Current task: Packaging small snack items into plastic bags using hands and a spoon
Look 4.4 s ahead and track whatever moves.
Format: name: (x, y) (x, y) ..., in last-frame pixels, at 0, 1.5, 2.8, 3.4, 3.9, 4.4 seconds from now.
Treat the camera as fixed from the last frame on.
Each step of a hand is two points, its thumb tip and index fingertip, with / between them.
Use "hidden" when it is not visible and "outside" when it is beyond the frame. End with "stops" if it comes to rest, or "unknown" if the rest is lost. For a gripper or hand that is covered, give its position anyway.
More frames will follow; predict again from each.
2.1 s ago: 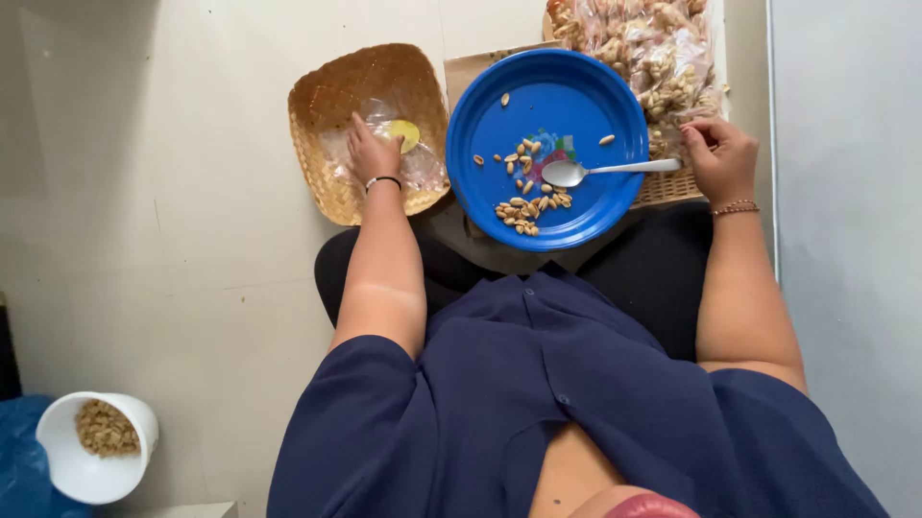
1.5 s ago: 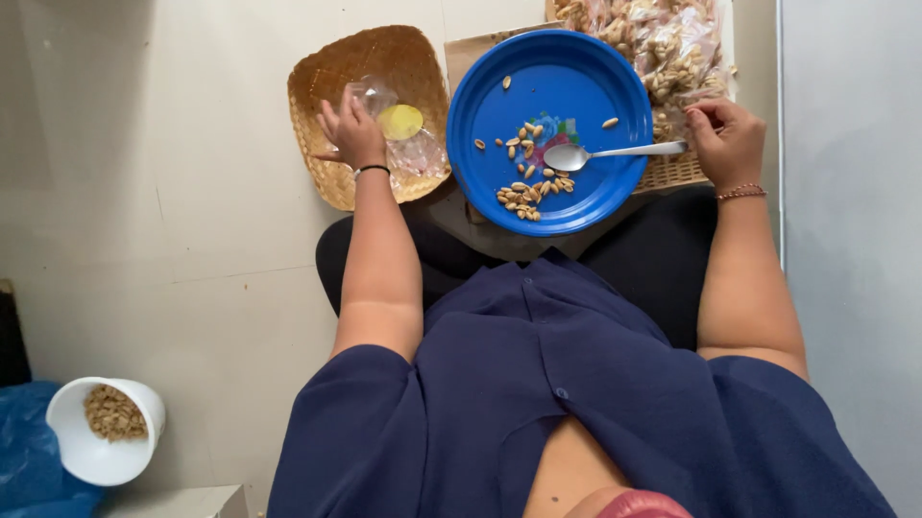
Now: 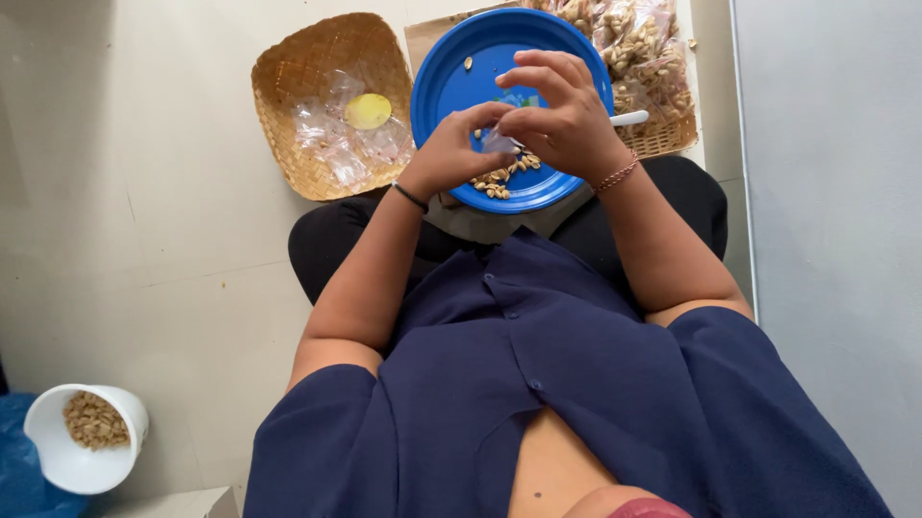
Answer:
metal spoon: (619, 119) (553, 73) (609, 80) (618, 119) (548, 172) (551, 153)
small clear zip bag: (500, 141) (432, 131) (444, 142) (462, 154) (486, 156) (471, 146)
left hand: (512, 156)/(520, 120) (462, 128)/(445, 112) (468, 132)/(456, 133) (483, 155)/(470, 149) (498, 168)/(487, 149) (500, 142)/(481, 143)
right hand: (498, 123)/(503, 133) (590, 74)/(582, 75) (644, 90)/(639, 82) (654, 127)/(646, 123) (574, 173)/(568, 169) (593, 145)/(590, 148)

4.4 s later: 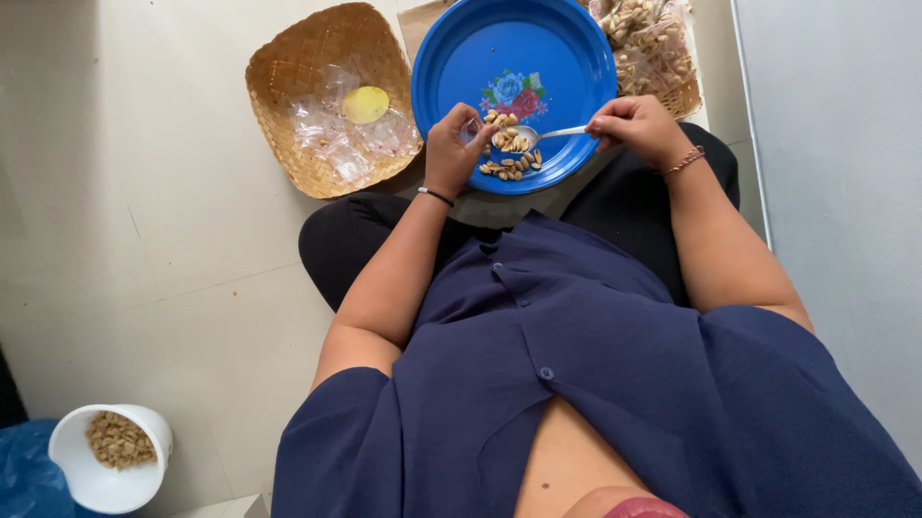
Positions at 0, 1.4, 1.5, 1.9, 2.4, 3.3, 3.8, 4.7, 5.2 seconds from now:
metal spoon: (550, 134) (513, 126) (518, 125) (608, 94) (549, 102) (532, 111) (540, 102) (551, 104) (538, 104)
small clear zip bag: (471, 132) (503, 123) (504, 125) (470, 116) (491, 125) (491, 124) (482, 120) (468, 120) (484, 118)
pile of loose peanuts: (509, 148) (504, 179) stops
left hand: (499, 126)/(481, 129) (524, 125)/(511, 117) (525, 126)/(512, 117) (487, 108)/(473, 112) (512, 125)/(495, 127) (504, 126)/(486, 125) (503, 118)/(485, 117) (492, 108)/(472, 117) (496, 119)/(483, 117)
right hand: (592, 122)/(589, 125) (508, 126)/(515, 116) (516, 121)/(523, 112) (646, 36)/(634, 56) (576, 69)/(569, 79) (556, 81)/(546, 93) (573, 72)/(564, 79) (596, 63)/(583, 75) (572, 75)/(560, 83)

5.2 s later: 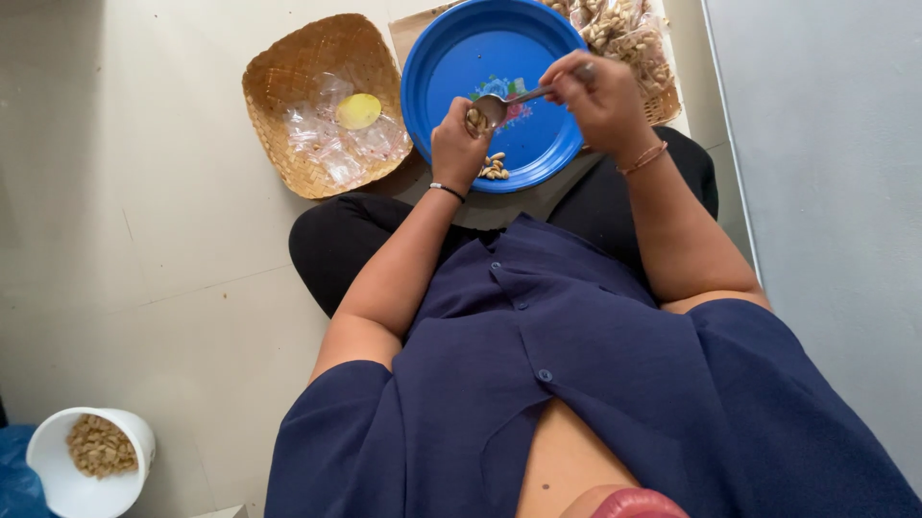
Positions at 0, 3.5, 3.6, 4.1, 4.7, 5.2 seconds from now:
metal spoon: (523, 96) (554, 120) stops
small clear zip bag: (475, 121) (455, 118) (453, 117) (456, 124) (485, 137) (495, 143)
left hand: (487, 122)/(474, 120) (476, 115)/(458, 111) (475, 114)/(458, 111) (479, 119)/(458, 124) (512, 143)/(493, 121) (517, 159)/(502, 118)
right hand: (556, 73)/(545, 81) (812, 209)/(790, 140) (791, 211)/(770, 147) (699, 259)/(710, 265) (519, 157)/(498, 149) (499, 144)/(497, 142)

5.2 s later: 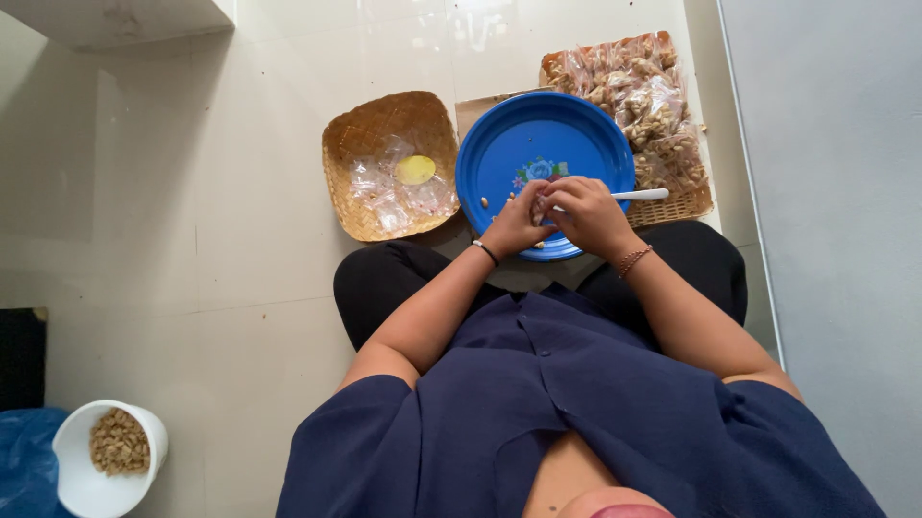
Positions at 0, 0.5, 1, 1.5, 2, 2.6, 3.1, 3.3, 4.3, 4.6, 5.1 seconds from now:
metal spoon: (617, 196) (617, 196) (617, 196) (586, 199) (584, 174) (566, 183) stops
small clear zip bag: (542, 210) (535, 205) (537, 197) (490, 202) (489, 203) (499, 203) (530, 191) (536, 191) (522, 120) (521, 135) (521, 135)
small clear zip bag of peanuts: hidden hidden hidden hidden hidden hidden hidden hidden (673, 178) (561, 192) (535, 218)
left hand: (560, 228)/(551, 189) (549, 216)/(547, 191) (551, 205)/(550, 189) (513, 200)/(503, 204) (508, 202)/(503, 200) (515, 193)/(516, 195) (550, 194)/(544, 165) (538, 185)/(535, 178) (525, 137)/(521, 122) (563, 202)/(559, 185) (531, 216)/(530, 213)
right hand: (545, 212)/(544, 210) (548, 204)/(544, 205) (554, 191)/(550, 193) (605, 201)/(606, 194) (605, 187)/(596, 180) (579, 195)/(576, 188) (525, 197)/(523, 198) (534, 209)/(537, 195) (675, 172)/(677, 172) (570, 188)/(576, 188) (536, 219)/(541, 213)

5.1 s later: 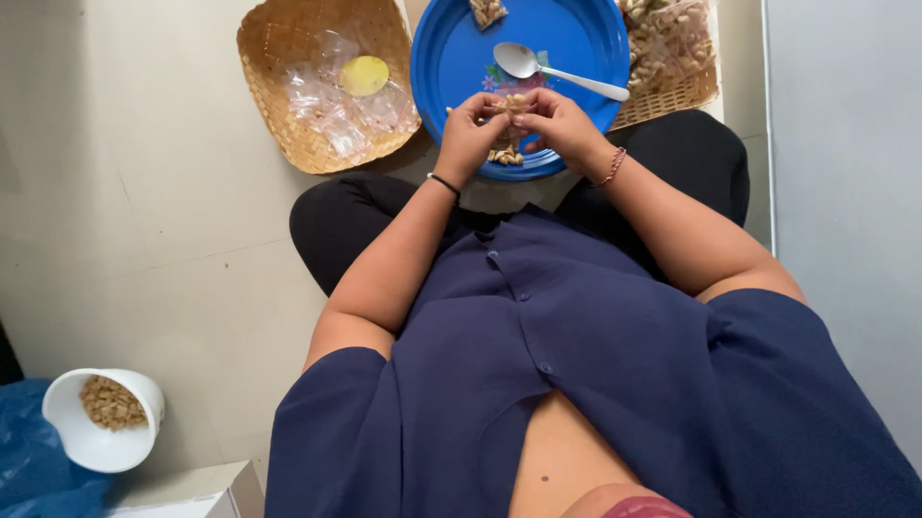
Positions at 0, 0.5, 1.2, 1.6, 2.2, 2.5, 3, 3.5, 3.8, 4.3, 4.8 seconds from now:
small clear zip bag of peanuts: (511, 118) (505, 138) (506, 137) (506, 138) (504, 141) (510, 139) (504, 126) (515, 101) (541, 24) outside outside
left hand: (506, 116)/(504, 112) (500, 129)/(506, 127) (506, 122)/(503, 128) (506, 119)/(504, 124) (502, 119)/(501, 127) (507, 115)/(500, 133) (503, 110)/(501, 96) (513, 118)/(513, 112) (502, 101)/(486, 67) (482, 90)/(478, 68) (486, 99)/(484, 83)
right hand: (512, 120)/(518, 111) (514, 129)/(521, 127) (516, 121)/(523, 121) (513, 125)/(521, 123) (516, 123)/(518, 121) (514, 121)/(519, 130) (510, 124)/(519, 116) (510, 116)/(517, 105) (539, 35)/(554, 19) outside (668, 4)/(668, 7)

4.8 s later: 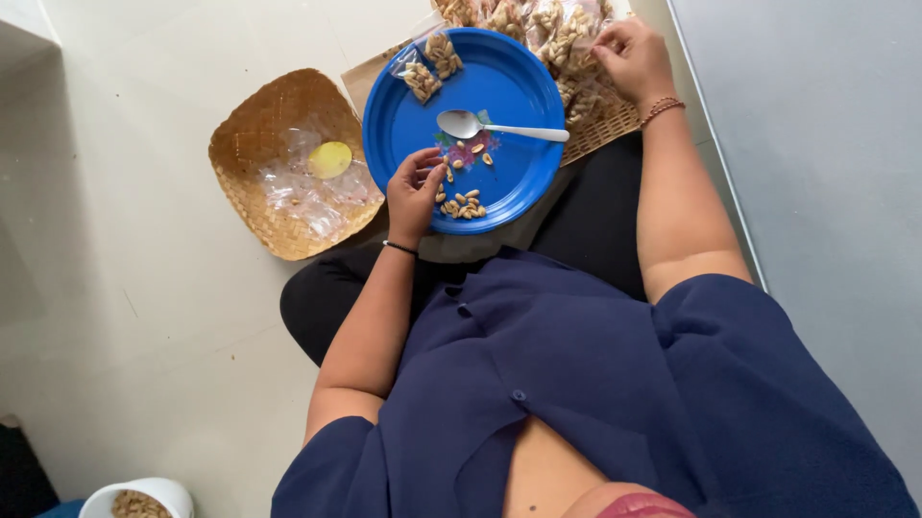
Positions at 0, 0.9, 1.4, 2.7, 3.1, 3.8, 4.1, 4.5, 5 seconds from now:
small clear zip bag of peanuts: (588, 60) (464, 178) (466, 193) (469, 205) (467, 191) (461, 162) (462, 151) (477, 46) (477, 53)
left hand: (444, 166)/(440, 151) (466, 183)/(468, 180) (464, 177)/(463, 180) (468, 182)/(472, 182) (468, 182)/(462, 181) (460, 176)/(458, 172) (460, 170)/(454, 155) (449, 162)/(445, 143) (445, 168)/(441, 152)
right hand: (595, 46)/(595, 49) (473, 180)/(478, 172) (473, 181)/(471, 183) (470, 186)/(474, 194) (477, 161)/(480, 185) (472, 182)/(476, 166) (467, 169)/(467, 155) (492, 56)/(496, 48) (641, 72)/(644, 83)

